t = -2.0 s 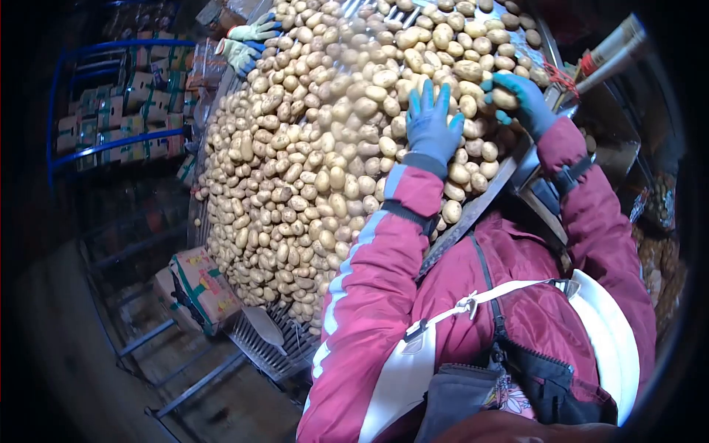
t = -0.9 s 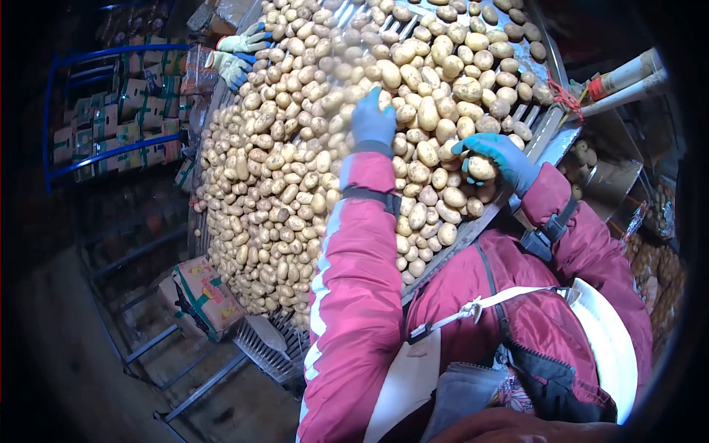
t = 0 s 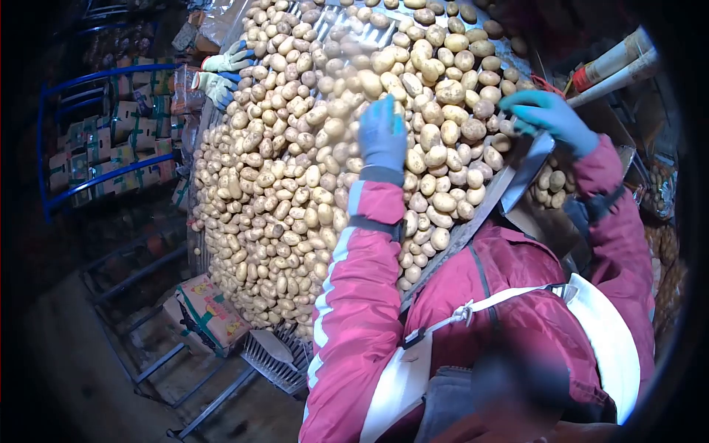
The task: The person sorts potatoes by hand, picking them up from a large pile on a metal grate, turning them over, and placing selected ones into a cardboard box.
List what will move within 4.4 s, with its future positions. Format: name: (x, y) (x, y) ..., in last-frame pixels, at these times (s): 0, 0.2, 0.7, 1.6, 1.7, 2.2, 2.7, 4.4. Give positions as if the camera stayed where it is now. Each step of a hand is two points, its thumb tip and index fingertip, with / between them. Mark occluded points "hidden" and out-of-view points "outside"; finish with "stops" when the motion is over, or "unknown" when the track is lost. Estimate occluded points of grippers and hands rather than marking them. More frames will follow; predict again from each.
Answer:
oblong tan potato: hidden hidden (369, 77) (436, 207) (430, 215) (420, 243) (432, 241) (371, 280)
left hand: (399, 120)/(390, 98) (344, 158)/(332, 142) (296, 236)/(275, 239) (310, 229)/(286, 228) (328, 224)/(296, 219) (321, 226)/(310, 217) (369, 218)/(358, 202) (319, 286)/(308, 275)
right hand: (518, 109)/(506, 105) (424, 72)/(418, 68) (362, 83)/(362, 73) (424, 193)/(412, 196) (418, 200)/(407, 202) (402, 234)/(390, 230) (418, 242)/(410, 235) (358, 284)/(359, 278)

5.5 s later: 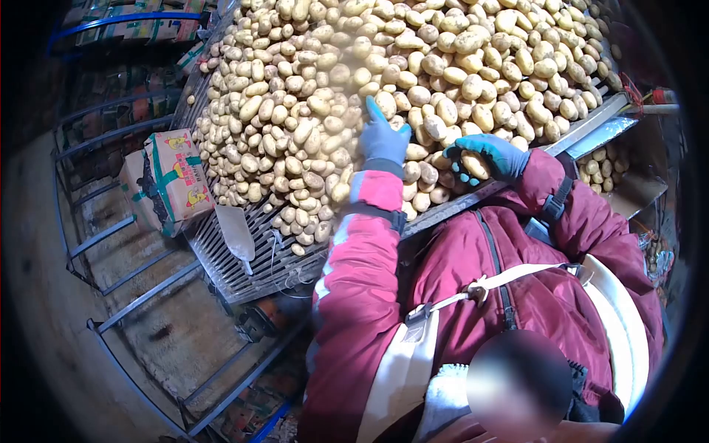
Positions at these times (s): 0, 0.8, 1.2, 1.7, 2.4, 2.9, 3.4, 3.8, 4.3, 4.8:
round pinkish potato: hidden hidden (411, 99) (412, 131) (453, 162) (450, 165) (441, 174) (468, 162) hidden hidden
small pale potato: hidden hidden hidden hidden hidden (311, 143) (334, 128) hidden hidden hidden
left hand: (404, 128)/(364, 99) (421, 104)/(418, 82) (413, 108)/(405, 90) (410, 148)/(391, 127) (385, 140)/(360, 119) (319, 150)/(304, 139) (350, 130)/(327, 115) (448, 148)/(437, 114) (336, 141)/(320, 126) (332, 140)/(321, 126)
right hand: (461, 145)/(449, 156) (604, 144)/(594, 129) (477, 170)/(465, 172) (421, 100)/(410, 119) (443, 146)/(431, 149) (438, 148)/(428, 158) (428, 148)/(421, 165) (453, 124)/(438, 137) (602, 126)/(589, 109) (450, 140)/(441, 144)

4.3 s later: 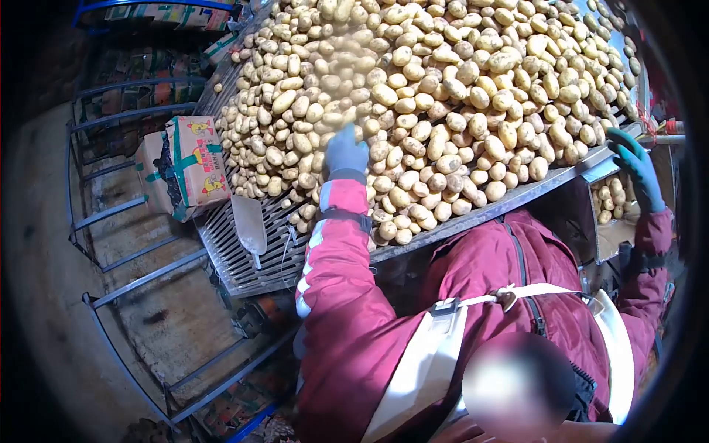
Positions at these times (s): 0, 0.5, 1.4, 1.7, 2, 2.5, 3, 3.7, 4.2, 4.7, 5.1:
brownish potato: hidden hidden (503, 154) (614, 200) (608, 276) hidden hidden hidden hidden hidden hidden
smooth yellow potato: hidden hidden hidden hidden hidden hidden hidden hidden (501, 154) (487, 154) (501, 177)
small pale potato: hidden hidden hidden hidden hidden hidden hidden hidden hidden (368, 120) (401, 103)
left hand: (366, 144)/(352, 127) (363, 141)/(353, 127) (393, 122)/(395, 112) (407, 98)/(394, 102) (406, 85)/(400, 88) (455, 89)/(443, 84) (449, 108)/(440, 93) (439, 83)/(423, 74) (398, 115)/(382, 93) (373, 125)/(359, 115) (393, 57)/(388, 49)
right hand: (617, 151)/(606, 135) (480, 152)/(471, 156) (496, 128)/(483, 146) (615, 178)/(603, 180) (614, 259)/(607, 257) (601, 222)/(592, 221) (538, 165)/(526, 170) (524, 151)/(513, 159) (491, 134)/(477, 142) (483, 154)/(470, 138) (494, 172)/(482, 159)

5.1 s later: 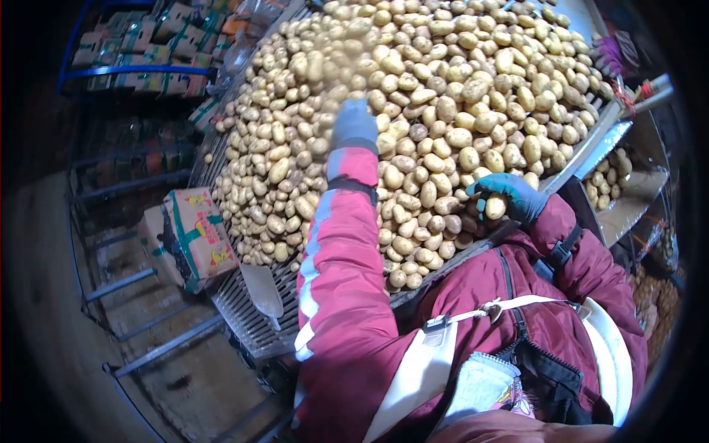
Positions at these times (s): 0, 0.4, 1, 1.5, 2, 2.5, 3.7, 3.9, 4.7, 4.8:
smooth yellow potato: (495, 207) (514, 204) (622, 233) (622, 297) (613, 212) (499, 186) (480, 166) stops
small pale potato: (388, 157) (421, 132) (621, 212) hidden hidden hidden hidden hidden hidden hidden
long yellow potato: hidden hidden hidden hidden hidden hidden (344, 157) (386, 155) (413, 141) (413, 141)
left hand: (371, 110)/(364, 101) (425, 135)/(417, 128) (352, 124)/(323, 115) (334, 119)/(308, 128) (415, 137)/(399, 125) (363, 174)/(344, 163) (351, 171)/(329, 160) (370, 177)/(348, 158) (318, 128)/(314, 130) (339, 124)/(328, 123)
right hand: (487, 203)/(474, 194) (494, 199)/(478, 193) (628, 195)/(613, 203) (632, 269)/(620, 276) (614, 178)/(600, 185) (495, 171)/(485, 177) (484, 155)/(472, 158) stops

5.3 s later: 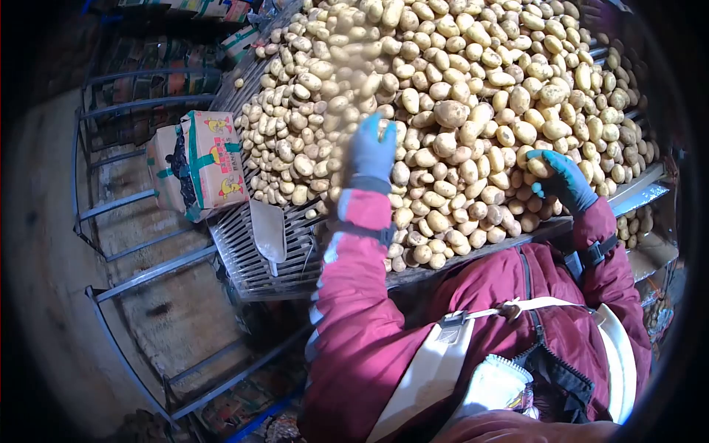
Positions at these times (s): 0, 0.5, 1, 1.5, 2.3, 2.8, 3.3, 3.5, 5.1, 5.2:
oval blemished potato: hidden hidden (404, 124) (549, 200) (595, 235) (643, 309) (649, 273) hidden hidden hidden
large rough potato: (451, 113) (451, 113) (451, 113) (451, 113) (578, 204) (661, 296) hidden hidden hidden hidden
left hand: (394, 127)/(381, 114) (380, 104)/(363, 97) (390, 124)/(396, 109) (459, 120)/(445, 98) (522, 143)/(517, 114) (497, 124)/(487, 100) (489, 123)/(481, 98) (491, 123)/(484, 100) (483, 134)/(483, 104) (488, 140)/(484, 107)
right hand: (544, 157)/(531, 158) (546, 155)/(529, 155) (543, 157)/(522, 152) (543, 171)/(527, 178) (595, 215)/(585, 206) (662, 295)/(659, 289) (665, 259)/(658, 247) (661, 227)/(659, 215) (572, 171)/(559, 178) (567, 173)/(550, 181)

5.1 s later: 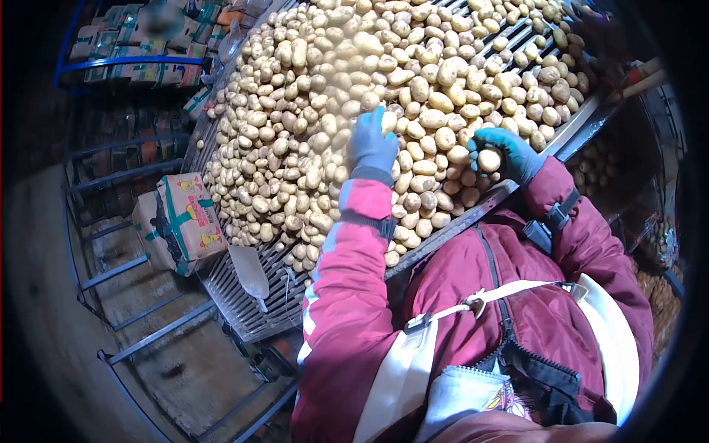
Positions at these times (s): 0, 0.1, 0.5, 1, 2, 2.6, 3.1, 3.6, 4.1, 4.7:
small round potato: (489, 161) (491, 167) (499, 168) (531, 180) (601, 243) (596, 288) (586, 309) (610, 247) (610, 228) (609, 203)
large pale oval potato: (388, 122) (385, 127) (464, 135) (507, 153) (608, 213) (605, 265) (594, 289) (615, 218) hidden hidden
left hand: (392, 133)/(382, 106) (395, 136)/(381, 109) (460, 161)/(455, 120) (485, 145)/(479, 120) (467, 121)/(461, 93) stops
right hand: (481, 132)/(472, 144) (476, 136)/(464, 150) (480, 129)/(459, 143) (516, 150)/(497, 135) (613, 215)/(599, 213) (608, 266)/(600, 262) (596, 289)/(590, 288) (619, 221)/(610, 217) (621, 205)/(606, 204) (619, 194)/(601, 194)

